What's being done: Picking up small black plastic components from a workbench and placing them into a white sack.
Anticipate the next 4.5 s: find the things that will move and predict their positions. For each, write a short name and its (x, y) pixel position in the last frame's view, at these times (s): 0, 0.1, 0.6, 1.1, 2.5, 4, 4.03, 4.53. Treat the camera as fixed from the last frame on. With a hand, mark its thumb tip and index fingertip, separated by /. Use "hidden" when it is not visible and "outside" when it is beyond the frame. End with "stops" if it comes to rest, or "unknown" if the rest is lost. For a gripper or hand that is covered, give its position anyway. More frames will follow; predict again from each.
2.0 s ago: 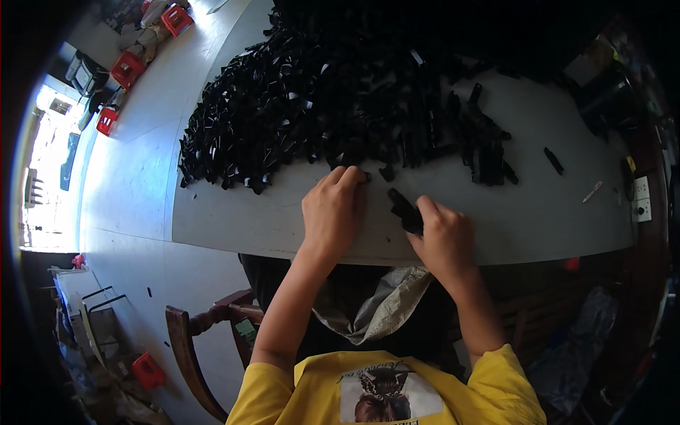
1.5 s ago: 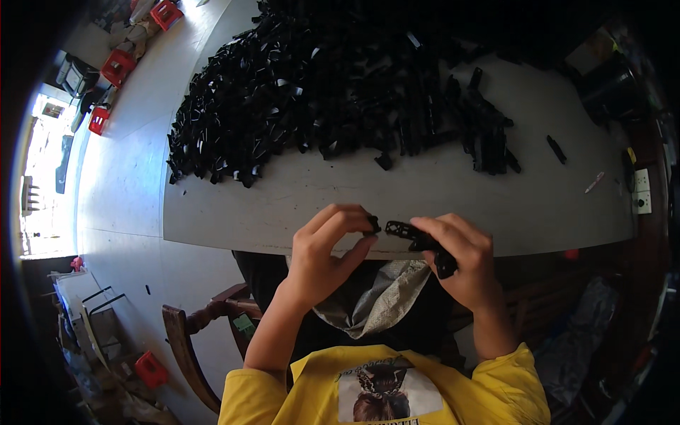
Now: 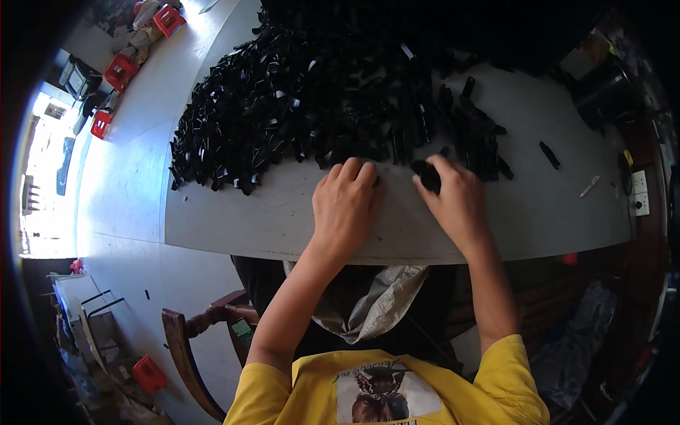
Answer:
bunch of black plastic clips: (427, 175) (432, 194) (436, 285) (444, 297) (358, 371) hidden hidden hidden
small black plastic cap: (376, 181) (375, 190) (366, 251) (368, 261) hidden hidden hidden hidden
long black plastic piece: hidden (447, 167) (395, 251) (400, 264) hidden hidden hidden hidden
left hand: (379, 183)/(370, 179) (374, 195)/(365, 191) (363, 268)/(362, 258) (363, 273)/(361, 265) (309, 341)/(352, 360) (284, 342)/(273, 327) (284, 342)/(273, 327) (284, 341)/(278, 332)
right hand: (423, 176)/(429, 161) (434, 196)/(438, 182) (415, 276)/(411, 241) (416, 289)/(413, 250) (352, 349)/(341, 343) outside/(262, 420) outside/(264, 422) outside

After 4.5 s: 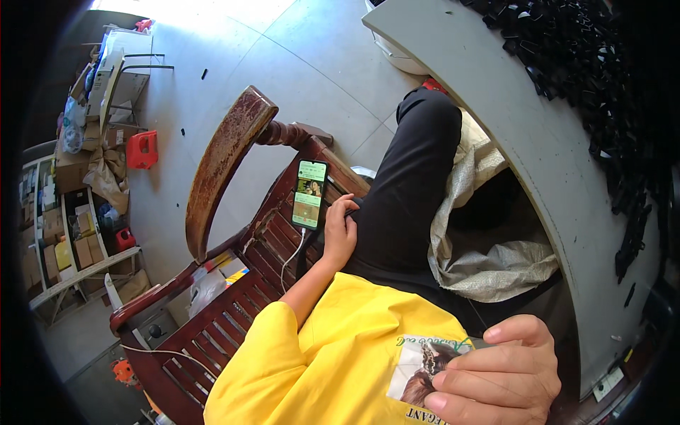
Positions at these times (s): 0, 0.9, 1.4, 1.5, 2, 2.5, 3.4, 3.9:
cluster of black plastic parts: hidden hidden hidden hidden (621, 180) (587, 169) stops
left hand: (348, 219)/(352, 207) (343, 220)/(345, 206) (347, 217)/(351, 203) (346, 215)/(352, 200) (408, 204)/(427, 202) (533, 217)/(565, 214) (567, 177)/(578, 177) (531, 243)/(543, 237)
right hand: outside/(439, 397) outside/(444, 403) (456, 420)/(470, 368) (476, 361)/(492, 322) (621, 180)/(633, 170) (582, 168)/(602, 150) (581, 223)/(589, 216) (570, 258)/(586, 252)

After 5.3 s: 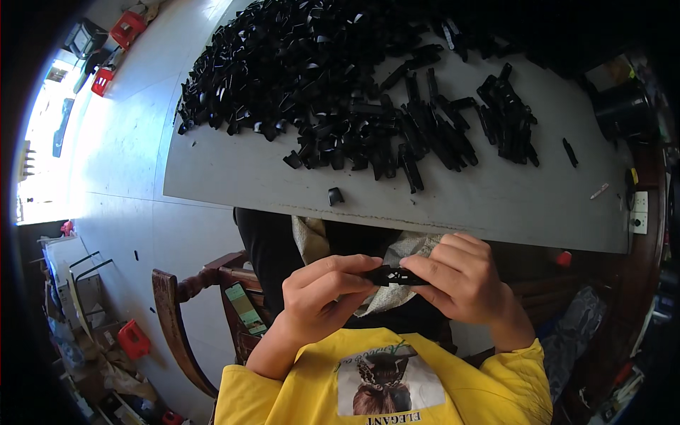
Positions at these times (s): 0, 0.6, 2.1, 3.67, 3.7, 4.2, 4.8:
long black plastic piece: (401, 276) hidden (381, 283) (385, 281) (385, 281) (383, 280) (377, 283)
left hand: (370, 286)/(361, 285) (364, 314)/(399, 322) (252, 332)/(249, 325) (255, 330)/(252, 324) (255, 330)/(252, 323) (257, 326)/(255, 320) (252, 329)/(248, 324)
right hand: (409, 287)/(408, 260) (377, 332)/(368, 319) (378, 288)/(380, 273) (384, 286)/(382, 273) (384, 286)/(382, 273) (385, 286)/(381, 273) (377, 288)/(374, 275)

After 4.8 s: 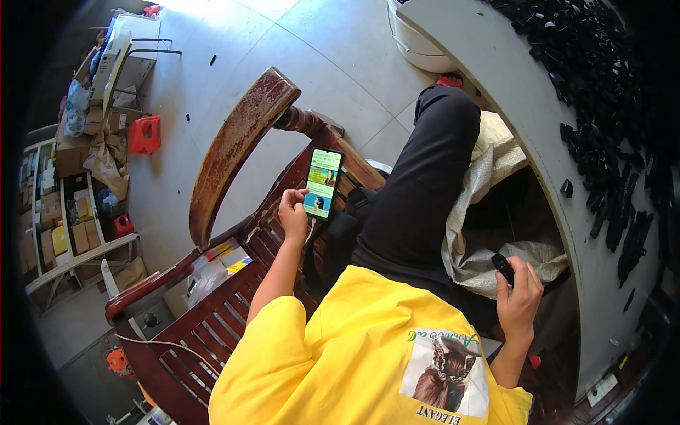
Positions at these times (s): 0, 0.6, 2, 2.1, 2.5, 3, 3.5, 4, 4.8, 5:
long black plastic piece: (504, 268) (501, 267) (525, 265) (545, 281) (574, 238) (581, 276) (573, 312) hidden hidden hidden
small black plastic cap: (566, 188) (566, 188) (566, 188) (566, 188) (569, 199) (572, 212) (566, 235) hidden hidden hidden
long black plastic piece: (597, 222) (597, 222) (597, 222) (597, 222) (592, 224) (588, 257) (588, 260) (562, 271) hidden hidden
left hand: (298, 205)/(300, 197) (300, 205)/(303, 197) (347, 180)/(361, 170) (410, 178)/(432, 171) (557, 192)/(563, 178) (559, 219)/(570, 212) (553, 243)/(558, 232) (583, 266)/(569, 272) (580, 194)/(583, 183) (576, 193)/(578, 184)
right hand: (499, 272)/(509, 260) (497, 272)/(507, 261) (523, 264)/(536, 258) (544, 261)/(556, 264) (579, 230)/(596, 218) (572, 256)/(591, 252) (570, 272)/(590, 256) (525, 289)/(546, 265) (592, 239)/(605, 235) (589, 252)/(603, 245)

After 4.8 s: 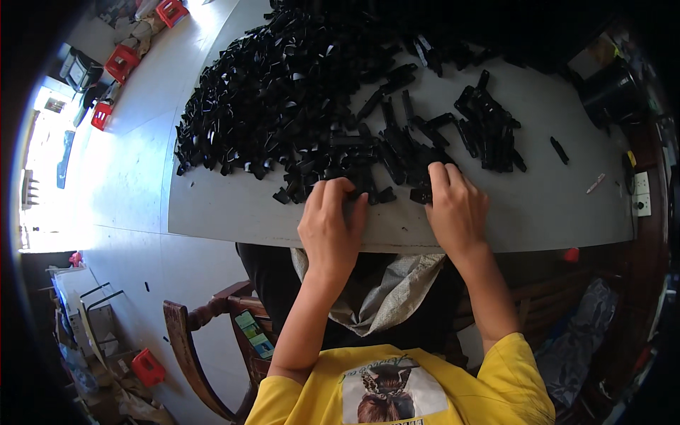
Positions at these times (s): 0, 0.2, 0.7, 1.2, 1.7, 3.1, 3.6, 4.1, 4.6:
long black plastic piece: hidden hidden (412, 215) (387, 228) (383, 244) hidden hidden hidden hidden
small black plastic cap: hidden (345, 205) (344, 207) (358, 226) (363, 244) hidden hidden hidden hidden
long black plastic piece: hidden hidden hidden hidden hidden hidden (424, 213) (397, 261) hidden
small black plastic cap: hidden hidden hidden (357, 203) (357, 203) (357, 203) (357, 212) (375, 260) hidden
left hand: (361, 196)/(348, 190) (358, 200)/(347, 195) (347, 221)/(339, 216) (356, 236)/(350, 208) (365, 255)/(364, 231) (362, 248)/(364, 238) (349, 223)/(352, 215) (367, 269)/(368, 263) (392, 313)/(418, 321)
right hand: (436, 190)/(437, 176) (446, 201)/(444, 185) (416, 230)/(423, 206) (413, 242)/(398, 216) (413, 251)/(400, 229) (454, 197)/(457, 186) (434, 229)/(436, 213) (420, 276)/(409, 250) (395, 327)/(377, 312)

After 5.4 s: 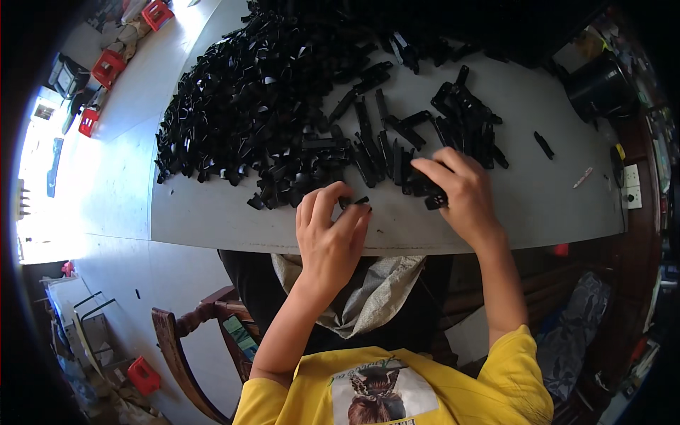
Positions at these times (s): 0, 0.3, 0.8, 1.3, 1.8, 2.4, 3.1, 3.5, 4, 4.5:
small black plastic cap: (360, 203) (331, 241) (345, 273) (349, 278) hidden hidden hidden hidden hidden hidden
long black plastic piece: (416, 183) (403, 220) (372, 272) (376, 279) (372, 281) hidden hidden hidden hidden hidden
long black plastic piece: (343, 188) (343, 188) (343, 188) (343, 188) (343, 188) (343, 188) (343, 188) (347, 188) (365, 232) (352, 253)
small black plastic cap: hidden hidden hidden hidden hidden hidden hidden hidden (322, 224) (326, 252)
left hand: (358, 215)/(362, 205) (333, 256)/(330, 246) (343, 284)/(338, 279) (347, 290)/(342, 289) (353, 295)/(349, 292) (326, 312)/(366, 322) (311, 232)/(314, 214) (320, 209)/(326, 185) (325, 238)/(319, 212) (327, 268)/(327, 244)
right hand: (445, 184)/(432, 166) (425, 214)/(418, 203) (402, 279)/(386, 259) (401, 292)/(392, 266) (396, 298)/(386, 266) (367, 326)/(348, 315) (346, 283)/(343, 259) (355, 201)/(345, 192) (362, 240)/(358, 211) (353, 269)/(353, 245)

